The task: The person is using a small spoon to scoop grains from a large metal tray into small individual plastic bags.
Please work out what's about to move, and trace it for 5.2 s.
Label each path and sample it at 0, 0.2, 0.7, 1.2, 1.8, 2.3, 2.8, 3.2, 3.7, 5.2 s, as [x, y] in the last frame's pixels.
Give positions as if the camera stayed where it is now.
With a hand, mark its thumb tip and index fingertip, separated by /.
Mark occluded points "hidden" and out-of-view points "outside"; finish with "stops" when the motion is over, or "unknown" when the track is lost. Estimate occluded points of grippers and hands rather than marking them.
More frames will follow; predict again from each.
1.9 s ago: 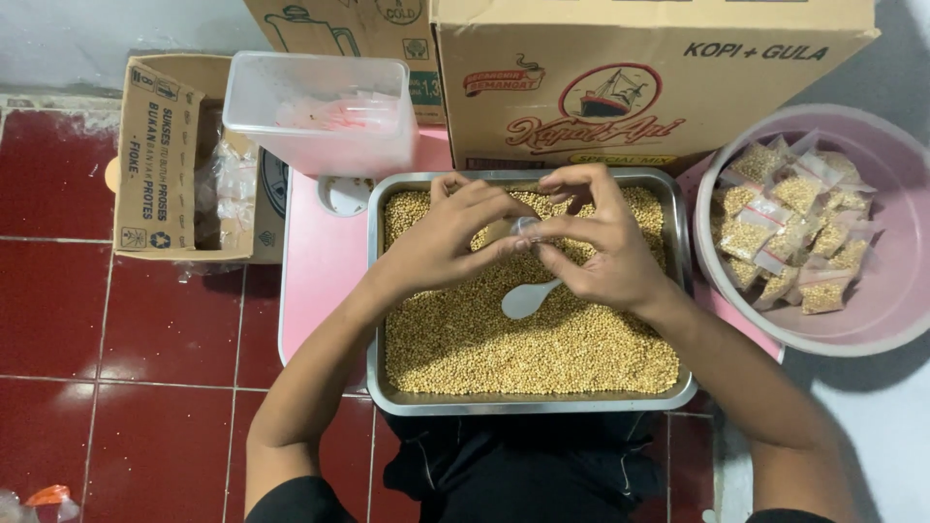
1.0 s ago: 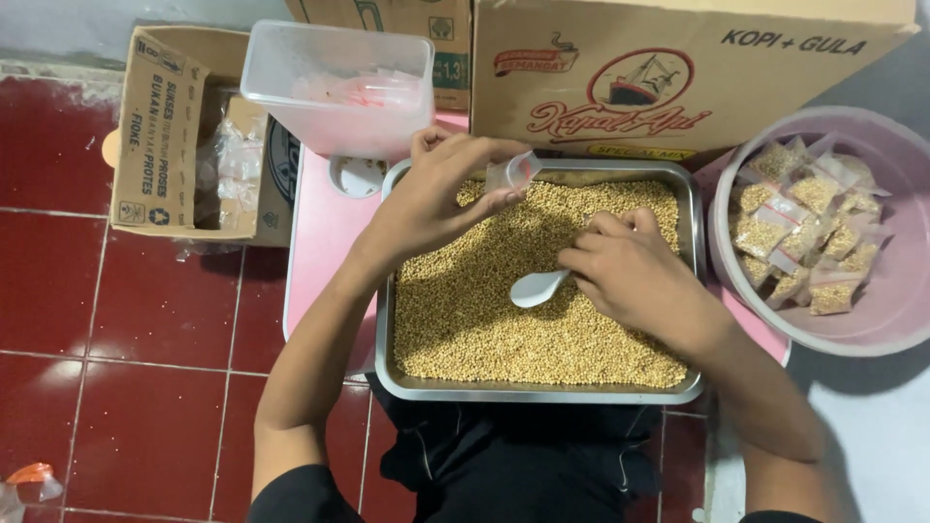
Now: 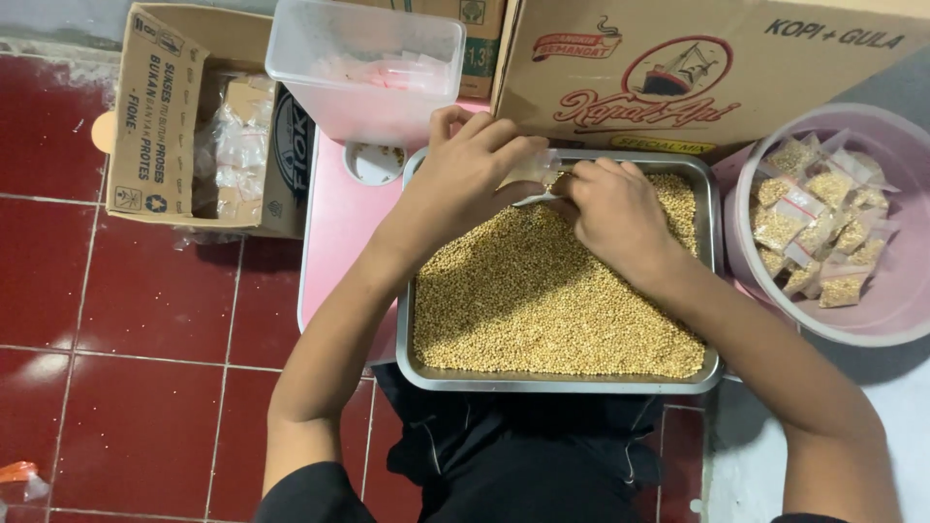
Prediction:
white plastic spoon: [546, 198] [554, 200] [602, 224] [599, 205] [609, 192] [568, 282] stops
small clear zip bag: [529, 169] [525, 170] [529, 205] [536, 209] [543, 203] [535, 206] [536, 231] [544, 217] [569, 204] hidden
left hand: [539, 189]/[538, 145] [534, 191]/[526, 149] [523, 221]/[525, 186] [539, 227]/[537, 191] [544, 215]/[545, 186] [552, 221]/[558, 197] [545, 256]/[553, 239] [549, 230]/[553, 212] [553, 214]/[550, 203] [396, 38]/[403, 27]
right hand: [566, 202]/[573, 198] [580, 208]/[572, 198] [635, 234]/[638, 223] [632, 205]/[641, 199] [653, 186]/[625, 167] [590, 272]/[582, 260] [561, 251]/[557, 244] [568, 232]/[571, 227] [575, 215]/[576, 191] [775, 248]/[769, 239]

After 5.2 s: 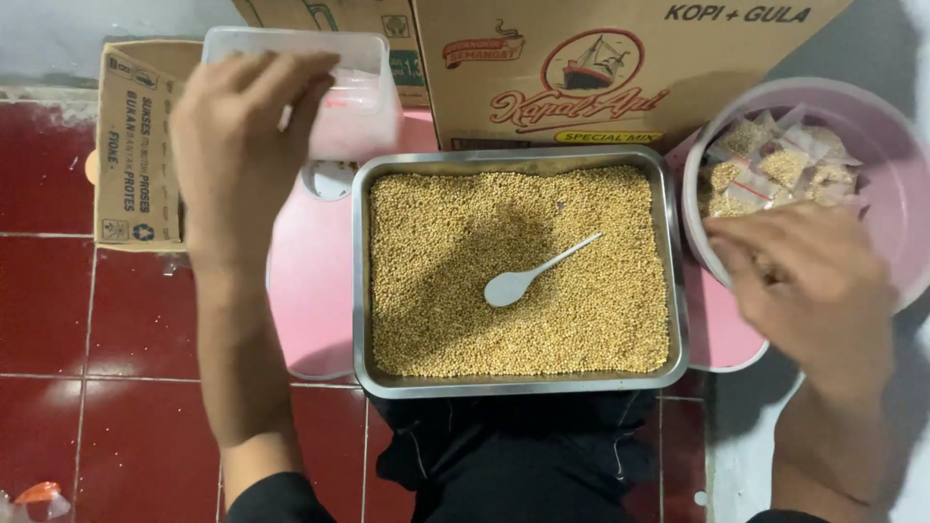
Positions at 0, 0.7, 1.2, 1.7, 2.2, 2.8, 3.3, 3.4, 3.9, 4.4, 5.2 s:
small clear zip bag: hidden hidden hidden [468, 139] [526, 194] [513, 223] [525, 231] [509, 229] [509, 240] [521, 253] [479, 215]
left hand: [321, 67]/[325, 57] [267, 101]/[297, 85] [283, 55]/[284, 49] [453, 152]/[447, 148] [521, 211]/[518, 189] [522, 229]/[513, 195] [530, 242]/[526, 197] [530, 241]/[528, 197] [525, 256]/[529, 222] [524, 264]/[533, 240] [498, 228]/[503, 183]
right hand: [730, 234]/[722, 227] [555, 262]/[552, 257] [552, 262]/[548, 260] [552, 229]/[542, 199] [555, 200]/[555, 201] [530, 234]/[533, 234] [541, 216]/[536, 226] [558, 205]/[549, 207] [529, 246]/[512, 240] [523, 273]/[523, 264] [559, 278]/[558, 270]

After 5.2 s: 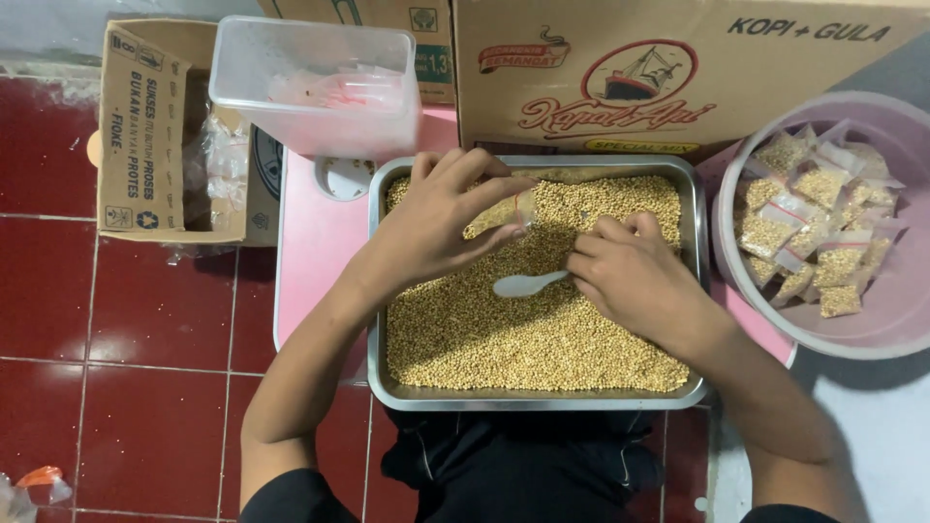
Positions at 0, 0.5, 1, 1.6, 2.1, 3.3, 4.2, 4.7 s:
white plastic spoon: [545, 280] [517, 314] [481, 275] [486, 238] [581, 246] [578, 226] [536, 300] [536, 300]
small clear zip bag: [503, 215] [490, 195] [485, 186] [485, 191] [496, 222] [512, 226] [513, 256] [513, 257]
left hand: [523, 230]/[531, 183] [511, 210]/[510, 161] [506, 197]/[500, 148] [496, 205]/[497, 148] [500, 239]/[503, 211] [517, 248]/[524, 206] [522, 279]/[545, 250] [517, 279]/[538, 251]
right hand: [579, 281]/[578, 272] [571, 300]/[549, 298] [530, 266]/[503, 269] [548, 240]/[516, 232] [632, 259]/[624, 247] [624, 229]/[614, 206] [539, 267]/[526, 254] [534, 272]/[535, 266]

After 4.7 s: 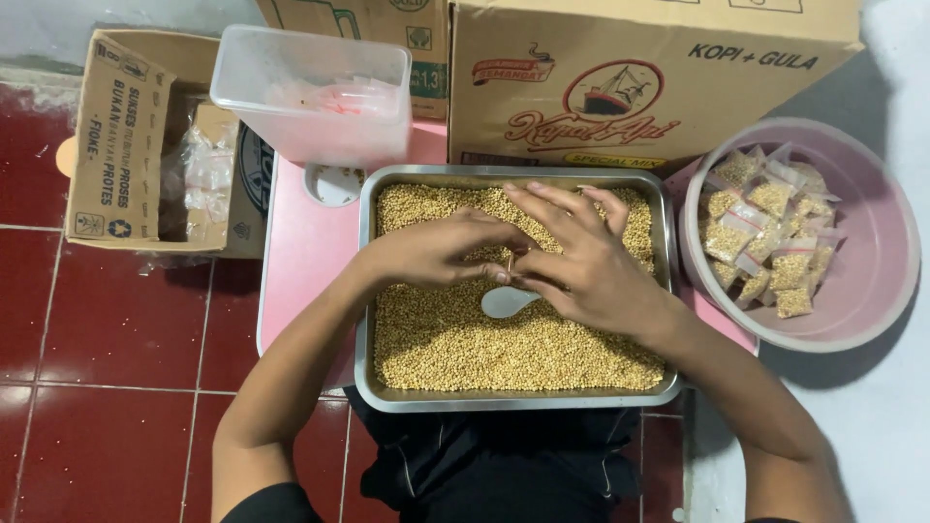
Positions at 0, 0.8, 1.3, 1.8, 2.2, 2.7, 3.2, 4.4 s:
small clear zip bag: [501, 260] [517, 265] [521, 264] [523, 257] [525, 255] [529, 258] [529, 261] [776, 273]
left hand: [506, 280]/[525, 255] [510, 269]/[507, 258] [518, 268]/[504, 259] [523, 258]/[502, 249] [521, 249]/[502, 247] [519, 258]/[506, 259] [519, 253]/[509, 250] [284, 86]/[298, 69]
right hand: [521, 275]/[523, 268] [524, 279]/[529, 270] [529, 279]/[530, 273] [530, 271]/[526, 263] [533, 256]/[525, 247] [547, 259]/[533, 267] [545, 263]/[540, 257] [555, 291]/[530, 280]

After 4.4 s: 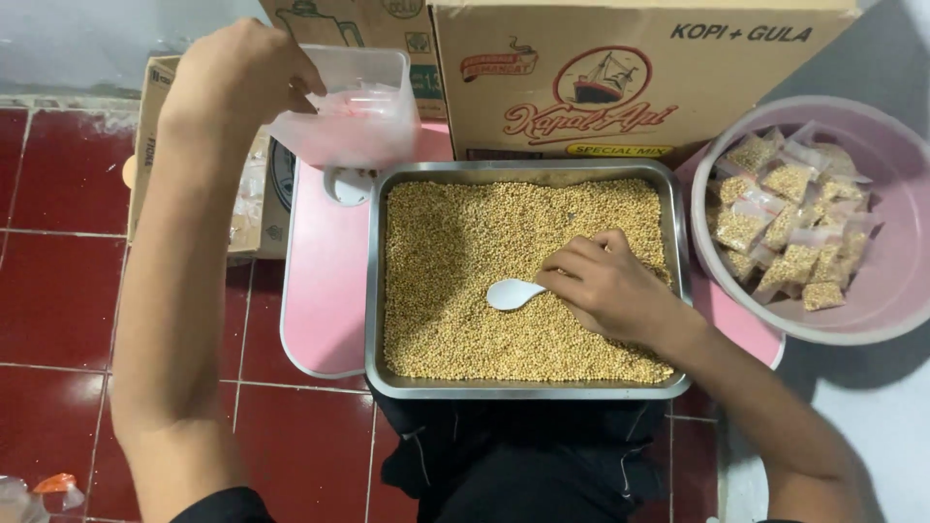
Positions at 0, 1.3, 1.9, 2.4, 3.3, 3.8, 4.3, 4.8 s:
small clear zip bag: hidden [517, 240] [523, 251] [534, 257] [521, 253] [517, 265] [532, 262] [536, 261]
left hand: [299, 96]/[312, 80] [512, 267]/[539, 158] [523, 255]/[516, 247] [549, 290]/[535, 236] [536, 261]/[536, 237] [536, 275]/[545, 251] [539, 276]/[534, 258] [539, 284]/[531, 253]
right hand: [561, 285]/[535, 274] [537, 230]/[526, 232] [544, 246]/[535, 232] [548, 245]/[555, 255] [552, 257]/[537, 246] [526, 270]/[543, 268] [523, 275]/[539, 277] [521, 280]/[548, 279]

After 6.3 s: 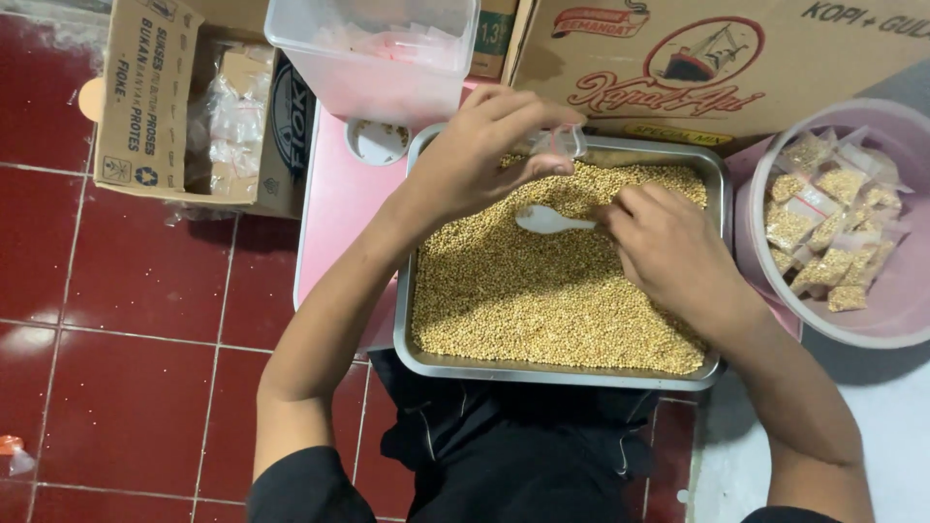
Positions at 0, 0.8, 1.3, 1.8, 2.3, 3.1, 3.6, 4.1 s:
white plastic spoon: [561, 222] [535, 197] [608, 224] [605, 208] [607, 203] [631, 209] [567, 278] [567, 278]
small clear zip bag: [554, 145] [529, 151] [526, 203] [538, 201] [543, 203] [542, 191] [539, 209] [545, 218]
left hand: [567, 175]/[577, 124] [543, 175]/[547, 126] [531, 222]/[551, 192] [546, 230]/[558, 190] [551, 225]/[554, 196] [541, 224]/[559, 180] [549, 252]/[564, 209] [554, 256]/[562, 214]
right hand: [619, 227]/[605, 207] [583, 202]/[572, 197] [664, 239]/[655, 222] [669, 215]/[644, 184] [672, 206]/[649, 175] [679, 221]/[671, 198] [592, 241]/[586, 224] [576, 234]/[562, 222]

